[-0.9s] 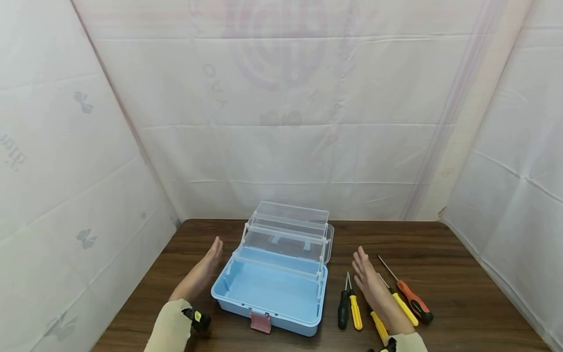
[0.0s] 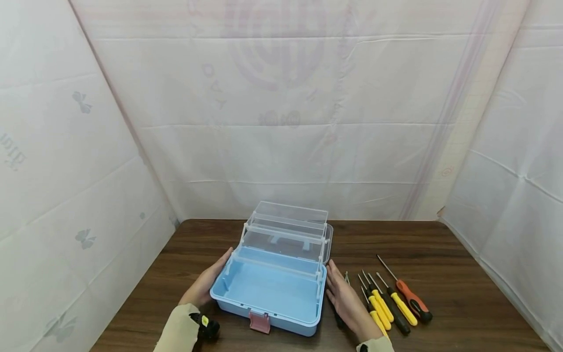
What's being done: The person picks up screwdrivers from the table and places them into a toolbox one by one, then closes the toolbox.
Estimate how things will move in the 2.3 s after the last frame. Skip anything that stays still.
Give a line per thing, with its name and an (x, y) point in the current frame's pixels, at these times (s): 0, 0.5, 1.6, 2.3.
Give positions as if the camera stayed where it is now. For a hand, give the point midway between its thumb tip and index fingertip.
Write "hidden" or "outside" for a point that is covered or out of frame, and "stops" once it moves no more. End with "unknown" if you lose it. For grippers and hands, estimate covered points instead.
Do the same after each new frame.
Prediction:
left hand: (222, 253) (223, 258) (224, 261) (228, 266)

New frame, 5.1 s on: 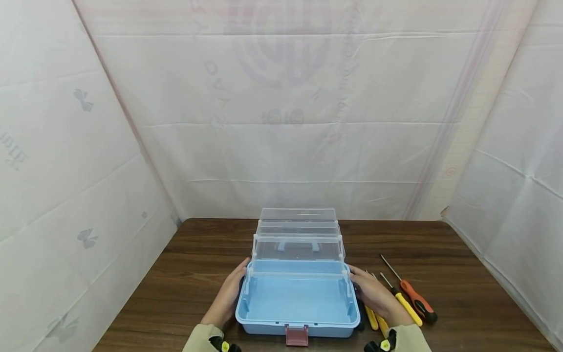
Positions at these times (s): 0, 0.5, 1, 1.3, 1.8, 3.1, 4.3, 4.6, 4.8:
right hand: (339, 272) (346, 269) (363, 264) (375, 262) (390, 263) (410, 284) (407, 297) stops

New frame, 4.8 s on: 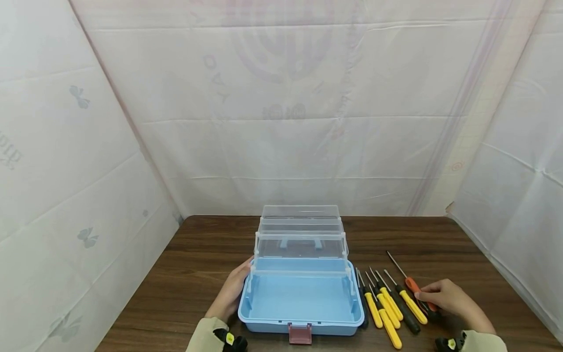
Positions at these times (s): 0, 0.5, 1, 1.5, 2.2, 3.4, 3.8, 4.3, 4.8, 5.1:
orange and black screwdriver: (417, 289) (416, 289) (415, 289) (417, 289) (414, 284) (404, 273) (400, 271) (394, 265) (383, 262) (379, 261)
right hand: (411, 296) (411, 297) (410, 296) (411, 294) (410, 290) (401, 280) (397, 277) (390, 273) (380, 271) (376, 270)

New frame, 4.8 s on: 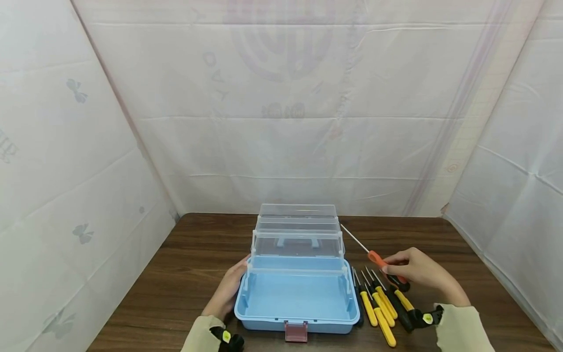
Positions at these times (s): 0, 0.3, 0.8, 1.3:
orange and black screwdriver: (379, 261) (375, 260) (364, 261) hidden
right hand: (376, 270) (372, 269) (362, 270) unknown

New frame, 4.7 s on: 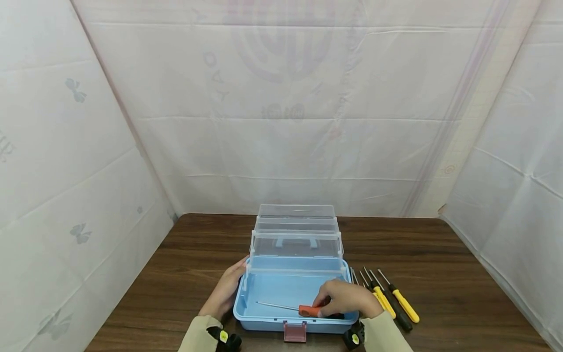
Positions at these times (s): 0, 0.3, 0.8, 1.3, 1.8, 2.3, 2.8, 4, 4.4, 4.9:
right hand: (308, 317) (308, 318) (308, 320) (307, 321) (309, 321) (308, 321) (307, 317) (311, 286) (323, 273) unknown

